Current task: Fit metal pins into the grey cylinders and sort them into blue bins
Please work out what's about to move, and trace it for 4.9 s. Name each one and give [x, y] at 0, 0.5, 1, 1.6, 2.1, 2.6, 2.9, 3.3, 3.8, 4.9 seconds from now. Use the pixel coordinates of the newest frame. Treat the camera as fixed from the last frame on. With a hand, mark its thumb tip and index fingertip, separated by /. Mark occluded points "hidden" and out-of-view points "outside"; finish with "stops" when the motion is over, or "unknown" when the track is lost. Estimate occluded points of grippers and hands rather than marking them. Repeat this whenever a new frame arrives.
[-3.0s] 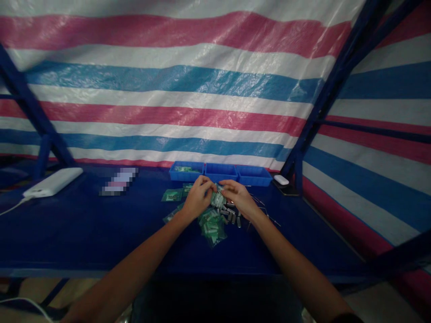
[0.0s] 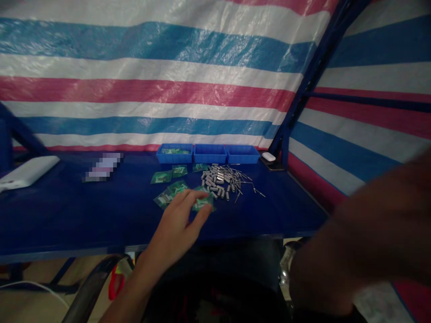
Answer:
small green plastic parts bag: [203, 202] [201, 163] [210, 165] [206, 164] [207, 158] [204, 163] [207, 166] [205, 164] [209, 164] hidden
small green plastic parts bag: [179, 170] [179, 170] [179, 170] [179, 170] [179, 170] [179, 170] [179, 170] [179, 170] [179, 170] [192, 162]
left hand: [209, 207]/[205, 193] [199, 164]/[199, 162] [205, 169]/[207, 167] [203, 168]/[203, 167] [197, 158]/[202, 168] [201, 164]/[201, 162] [202, 166]/[206, 167] [200, 162]/[202, 167] [205, 170]/[210, 170] [189, 166]/[190, 157]

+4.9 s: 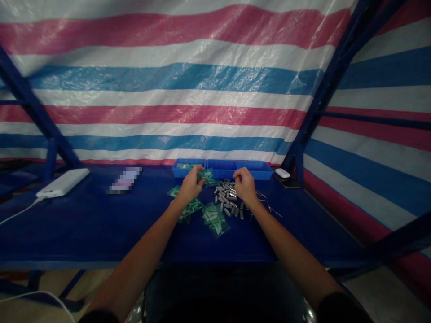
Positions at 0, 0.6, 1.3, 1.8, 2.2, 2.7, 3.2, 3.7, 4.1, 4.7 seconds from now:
small green plastic parts bag: [206, 177] [223, 175] [209, 172] [222, 174] [218, 175] [218, 173] [217, 179] [218, 175] [212, 180] hidden
left hand: [203, 180]/[204, 171] [214, 180]/[216, 182] [205, 174]/[204, 177] [212, 177]/[216, 176] [213, 176]/[218, 179] [211, 179]/[218, 178] [212, 175]/[212, 179] [215, 177]/[216, 182] [208, 175]/[212, 185] [189, 173]/[182, 178]
right hand: [237, 175]/[235, 177] [226, 177]/[226, 171] [230, 181]/[221, 176] [229, 174]/[220, 177] [224, 179]/[218, 174] [225, 172]/[221, 184] [226, 183]/[217, 176] [221, 179]/[218, 182] [222, 182]/[214, 178] [226, 179]/[225, 173]

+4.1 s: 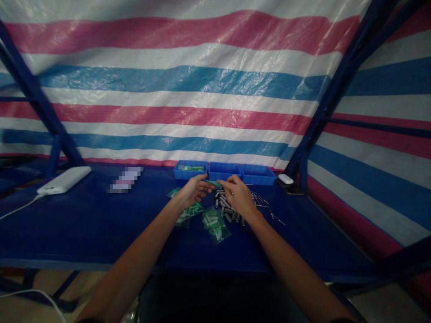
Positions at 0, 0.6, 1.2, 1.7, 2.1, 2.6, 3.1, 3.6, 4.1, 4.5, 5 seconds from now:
small green plastic parts bag: [174, 193] [174, 193] [198, 173] [222, 190] [219, 182] [224, 182] [213, 185] hidden hidden hidden hidden
small green plastic parts bag: [194, 209] [194, 209] [194, 209] [194, 209] [194, 209] [194, 209] [194, 209] [194, 209] [206, 199] [205, 192] [200, 193]
small green plastic parts bag: [183, 220] [183, 220] [183, 220] [183, 220] [183, 220] [183, 220] [183, 220] [183, 220] [183, 220] [183, 220] [202, 207]
left hand: [209, 179]/[213, 188] [191, 175]/[183, 180] [199, 176]/[196, 173] [221, 193]/[226, 191] [215, 176]/[219, 185] [217, 188]/[222, 185] [212, 180]/[211, 190] [194, 168]/[193, 178] [203, 201]/[201, 193] [203, 196]/[202, 186] [194, 192]/[195, 185]
right hand: [224, 186]/[216, 181] [228, 183]/[227, 177] [224, 186]/[225, 187] [224, 181]/[224, 184] [229, 185]/[224, 184] [227, 178]/[223, 187] [220, 189]/[213, 184] [232, 181]/[227, 176] [233, 186]/[223, 187] [196, 214]/[192, 209] [197, 212]/[203, 214]

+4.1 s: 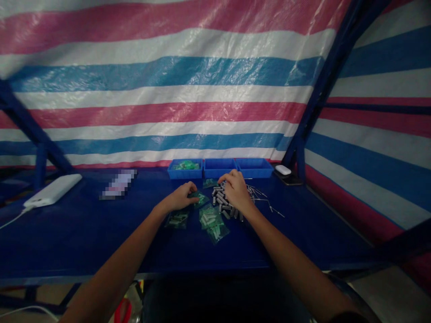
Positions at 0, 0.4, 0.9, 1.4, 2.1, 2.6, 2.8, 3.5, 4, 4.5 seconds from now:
small green plastic parts bag: [199, 199] [199, 192] [193, 192] [200, 182] [205, 184] [213, 179] [209, 177] hidden hidden hidden
small green plastic parts bag: [176, 220] [176, 220] [196, 207] [202, 206] [202, 206] [202, 206] [202, 206] [202, 206] [202, 204] [211, 182]
left hand: [200, 199]/[197, 191] [200, 195]/[199, 184] [190, 192]/[191, 184] [202, 186]/[202, 172] [199, 177]/[201, 187] [206, 188]/[210, 187] [204, 181]/[210, 185] [204, 190]/[202, 188] [204, 202]/[200, 199] [206, 181]/[202, 182]
right hand: [229, 182]/[219, 184] [192, 215]/[188, 210] [193, 212]/[200, 214] [208, 181]/[202, 201] [212, 188]/[205, 181] [215, 177]/[212, 189] [214, 183]/[209, 179] [230, 179]/[222, 177] [227, 183]/[219, 186] [222, 180]/[217, 186]

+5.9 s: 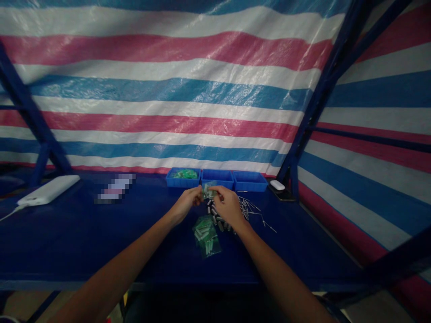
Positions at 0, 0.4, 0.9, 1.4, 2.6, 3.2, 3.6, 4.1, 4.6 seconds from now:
small green plastic parts bag: [208, 192] [212, 192] [223, 161] hidden hidden hidden hidden hidden hidden
left hand: [203, 188]/[206, 198] [207, 198]/[210, 198] [208, 200]/[208, 192] [202, 188]/[207, 187] [205, 197]/[211, 192] [216, 215]/[217, 209] [218, 229]/[220, 214] [211, 217]/[214, 207] [205, 221]/[212, 215]
right hand: [216, 195]/[206, 191] [215, 186]/[211, 195] [231, 169]/[232, 157] [215, 185]/[212, 190] [212, 184]/[207, 193] [200, 168]/[203, 157] [211, 175]/[213, 175] [209, 151]/[208, 149] [209, 174]/[204, 170]

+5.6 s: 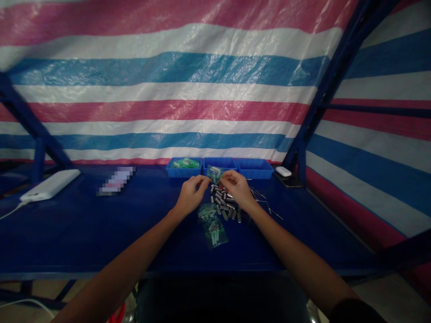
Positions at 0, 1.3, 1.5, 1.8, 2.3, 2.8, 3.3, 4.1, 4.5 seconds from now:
small green plastic parts bag: [214, 174] [210, 182] [212, 182] [208, 174] [210, 178] [172, 151] [184, 163] stops
small green plastic parts bag: [207, 214] [207, 214] [207, 214] [207, 214] [207, 214] [207, 214] [207, 214] [208, 200] [209, 187]
left hand: [208, 179]/[211, 183] [204, 177]/[206, 185] [206, 179]/[205, 182] [203, 178]/[203, 177] [204, 177]/[209, 185] [169, 156]/[170, 154] [179, 166]/[180, 163] [200, 179]/[202, 173] [203, 179]/[206, 190]
right hand: [220, 179]/[221, 179] [220, 184]/[212, 179] [223, 184]/[211, 176] [214, 180]/[207, 189] [217, 183]/[212, 178] [216, 187]/[211, 185] [215, 188]/[211, 187] [206, 206]/[208, 200] [216, 187]/[212, 187]

